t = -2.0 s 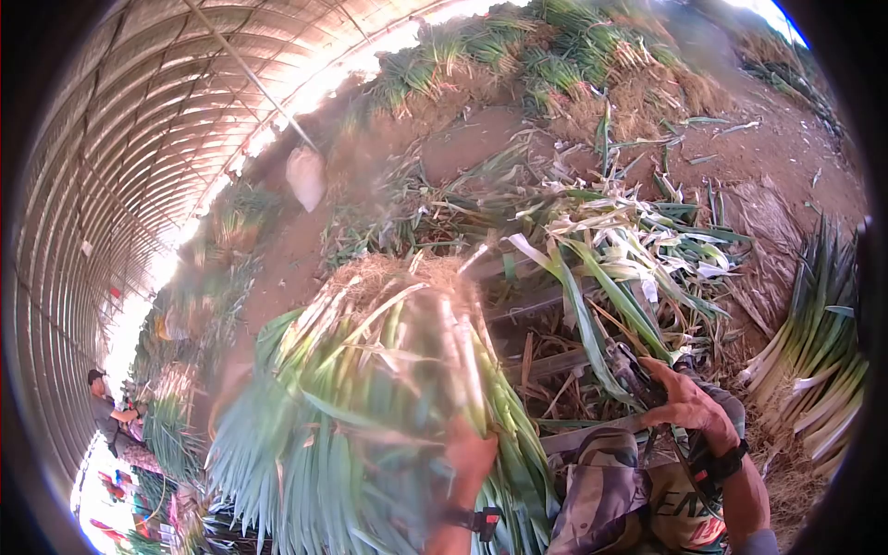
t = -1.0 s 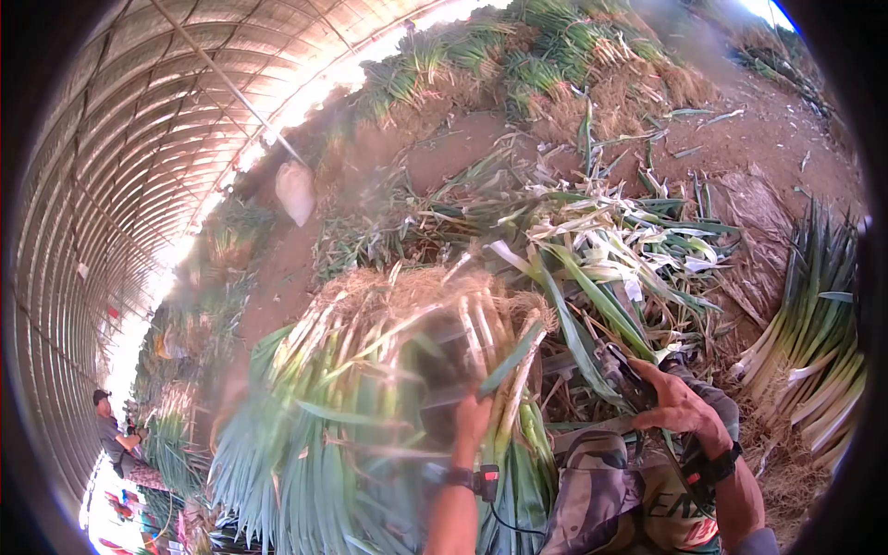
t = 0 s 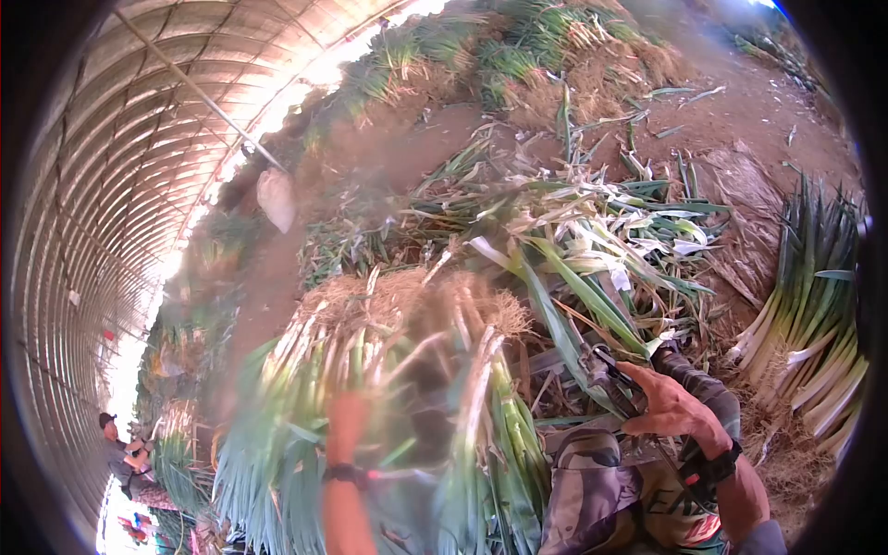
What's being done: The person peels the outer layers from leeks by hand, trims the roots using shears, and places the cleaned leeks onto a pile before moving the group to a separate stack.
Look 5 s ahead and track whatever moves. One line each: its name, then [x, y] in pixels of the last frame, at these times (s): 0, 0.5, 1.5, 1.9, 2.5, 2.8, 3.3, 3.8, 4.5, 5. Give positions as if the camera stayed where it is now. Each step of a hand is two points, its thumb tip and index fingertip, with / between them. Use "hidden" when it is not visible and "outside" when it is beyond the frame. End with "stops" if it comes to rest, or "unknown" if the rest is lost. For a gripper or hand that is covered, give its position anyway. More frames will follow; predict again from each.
dark metal shears: [613, 380] [613, 385] [627, 450] [616, 473] [573, 440] [585, 471] [551, 429] [565, 408] [525, 467] [528, 426]
small bunch of leeks: [488, 423] [482, 437] [505, 422] [497, 422] [493, 423] [487, 426] [487, 419] [488, 423] [480, 445] [483, 468]
left hand: [361, 404]/[357, 403] [475, 460]/[469, 455] [520, 408]/[517, 396] [515, 412]/[509, 401] [523, 430]/[514, 421] [518, 439]/[513, 433] [514, 449]/[505, 439] [499, 465]/[487, 457] [479, 504]/[461, 489] [495, 548]/[483, 536]
right hand: [630, 432]/[625, 364] [623, 437]/[619, 371] [647, 492]/[630, 435] [635, 506]/[615, 462] [594, 473]/[584, 421] [600, 501]/[585, 451] [570, 461]/[564, 413] [584, 438]/[583, 395] [531, 481]/[530, 460] [516, 459]/[535, 399]

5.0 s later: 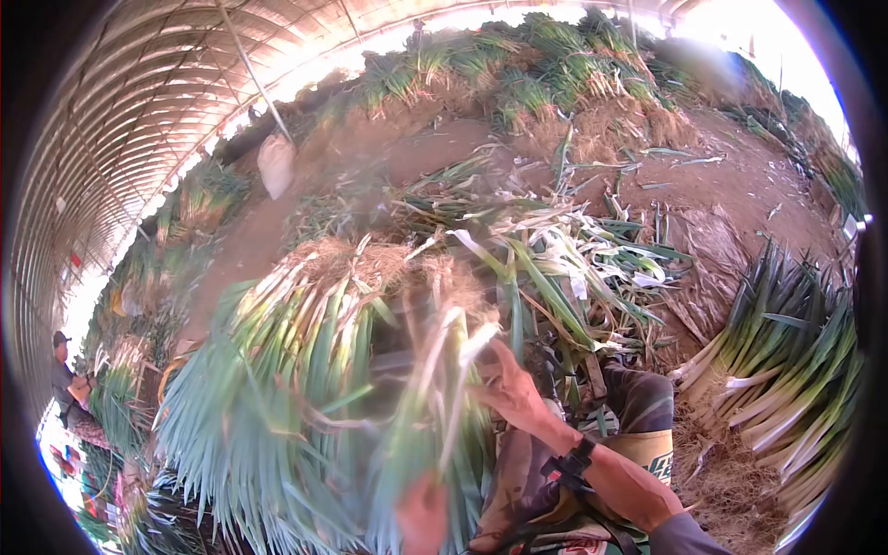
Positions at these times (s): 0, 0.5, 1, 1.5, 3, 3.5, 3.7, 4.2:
dark metal shears: [486, 364] [500, 378] [528, 306] [543, 353] [556, 356] [554, 339] [533, 358] [528, 374]
small bunch of leeks: [437, 409] [431, 411] [431, 411] [431, 411] [441, 383] [433, 367] [439, 361] [481, 349]
thin pale leek: [457, 409] [477, 443] [485, 436] [363, 509] hidden hidden hidden hidden
left hand: [440, 487]/[430, 474] [457, 496]/[454, 486] [450, 518]/[446, 503] outside [426, 396]/[404, 383] [406, 359]/[382, 350] [443, 359]/[418, 346] [477, 364]/[460, 356]
right hand: [472, 391]/[495, 343] [496, 386]/[497, 377] [533, 321]/[538, 315] [558, 359]/[551, 326] [568, 389]/[567, 350] [552, 377]/[565, 342] [543, 397]/[550, 353] [537, 407]/[547, 364]

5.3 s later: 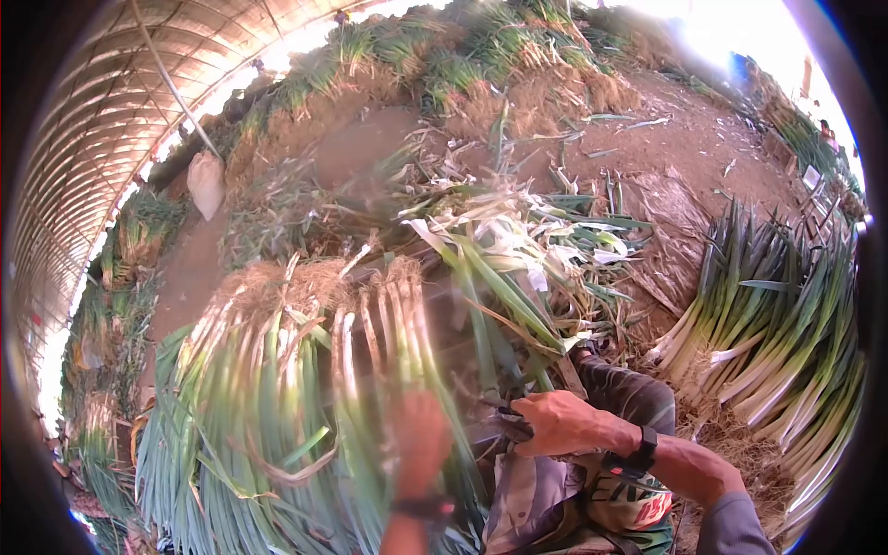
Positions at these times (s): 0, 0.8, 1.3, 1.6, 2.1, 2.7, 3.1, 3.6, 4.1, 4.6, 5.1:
dark metal shears: [505, 420] [520, 433] [501, 422] [491, 394] [476, 349] [468, 328] [523, 390] [508, 430] [471, 375] [448, 336] [496, 378]
left hand: [438, 419]/[433, 402] [471, 416]/[461, 410] [474, 415]/[456, 400] [477, 409]/[450, 393] [474, 408]/[451, 393] [470, 406]/[450, 395] [479, 403]/[459, 392] [463, 413]/[436, 405] [467, 406]/[440, 396] [469, 402]/[441, 393] [432, 399]/[425, 387]
right hand: [523, 451]/[524, 415] [533, 467]/[541, 432] [520, 452]/[533, 418] [505, 419]/[517, 389] [485, 377]/[500, 350] [484, 360]/[492, 341] [532, 423]/[539, 383] [532, 457]/[533, 423] [489, 404]/[496, 376] [468, 363]/[459, 328] [509, 411]/[516, 379]

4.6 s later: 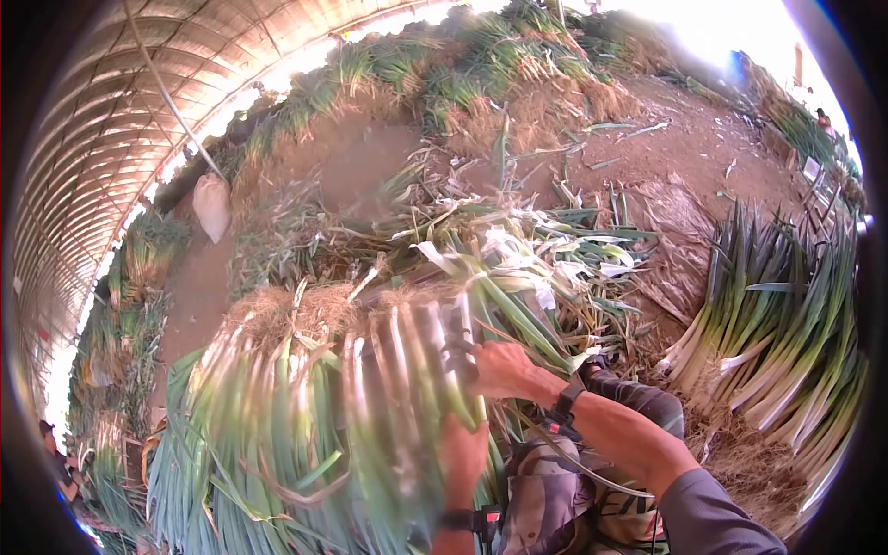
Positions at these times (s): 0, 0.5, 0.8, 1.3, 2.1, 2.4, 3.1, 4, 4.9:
dark metal shears: [458, 361] [507, 401] [508, 416] [486, 447] [468, 423] [454, 405] [433, 361] [503, 445] [474, 464]
leek with green leaves: [430, 405] [430, 405] [430, 405] [424, 423] [430, 412] [429, 411] [430, 409] [433, 412] [440, 415]
left hand: [480, 423]/[453, 416] [444, 421]/[437, 409] [465, 433]/[453, 421] [447, 441]/[427, 430] [455, 431]/[436, 421] [452, 434]/[434, 419] [456, 428]/[433, 418] [441, 435]/[416, 412] [426, 444]/[405, 430]
right hand: [478, 386]/[468, 352] [520, 433]/[526, 401] [524, 444]/[527, 408] [511, 476]/[509, 440] [490, 450]/[494, 420] [468, 428]/[458, 387] [451, 387]/[458, 378] [526, 473]/[524, 436] [500, 489]/[501, 458]

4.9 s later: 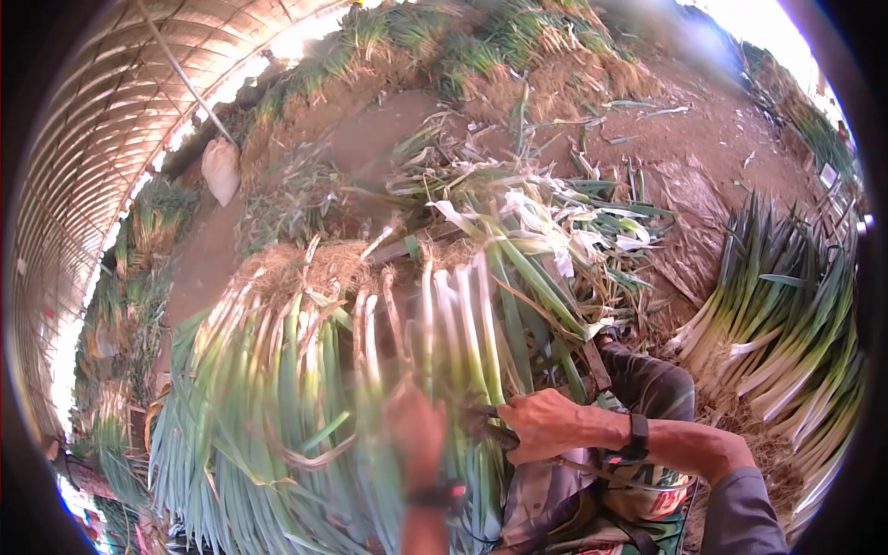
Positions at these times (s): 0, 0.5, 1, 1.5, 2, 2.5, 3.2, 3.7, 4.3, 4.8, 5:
dark metal shears: [488, 427] [477, 419] [461, 379] [447, 338] [448, 322] [503, 402] [466, 429] [462, 425] [427, 394] [420, 375] [417, 373]
leek with green leaves: [376, 388] [376, 388] [376, 388] [376, 388] [376, 388] [376, 388] [376, 388] [387, 387] [401, 384] [403, 394] [398, 395]
left hand: [437, 406]/[416, 391] [432, 400]/[420, 395] [435, 404]/[423, 398] [435, 404]/[422, 398] [434, 401]/[421, 395] [434, 400]/[417, 382] [418, 401]/[390, 377] [372, 336]/[379, 322] [421, 398]/[399, 389] [417, 418]/[409, 411] [411, 417]/[406, 408]
right hand: [514, 455]/[516, 422] [502, 448]/[506, 417] [481, 405]/[481, 369] [470, 368]/[467, 336] [471, 356]/[474, 341] [526, 435]/[526, 400] [496, 454]/[496, 426] [492, 446]/[481, 423] [458, 411]/[460, 397] [446, 395]/[447, 380] [444, 392]/[447, 381]

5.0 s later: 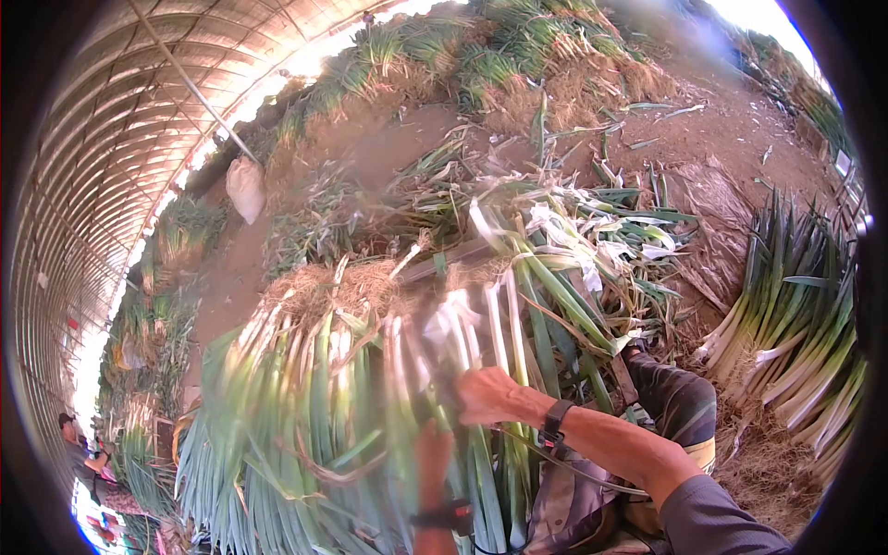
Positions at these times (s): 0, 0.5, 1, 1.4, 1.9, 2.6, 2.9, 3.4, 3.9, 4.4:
dark metal shears: [447, 393] [430, 369] [489, 434] [512, 412] [538, 421] [479, 459] [475, 468] [457, 419] [436, 379] [482, 436]
leek with green leaves: [429, 413] [428, 411] [426, 411] [448, 414] [460, 412] stops
leek with green leaves: [404, 405] [404, 405] [404, 405] [404, 405] [404, 405] [407, 415] [417, 417] [431, 419] [431, 417] [431, 406]
left hand: [442, 433]/[436, 425] [433, 435]/[433, 427] [443, 425]/[438, 422] [464, 425]/[455, 419] [487, 427]/[456, 407] [430, 447]/[409, 438] [440, 444]/[420, 443] [446, 436]/[426, 431] [446, 436]/[428, 432] [448, 421]/[432, 410]
right hand: [473, 411]/[477, 400] [456, 398]/[458, 386] [514, 460]/[514, 428] [530, 444]/[531, 406] [559, 453]/[557, 410] [509, 481]/[505, 450] [503, 492]/[500, 461] [482, 441]/[485, 417] [458, 407]/[463, 388] [502, 464]/[503, 427]

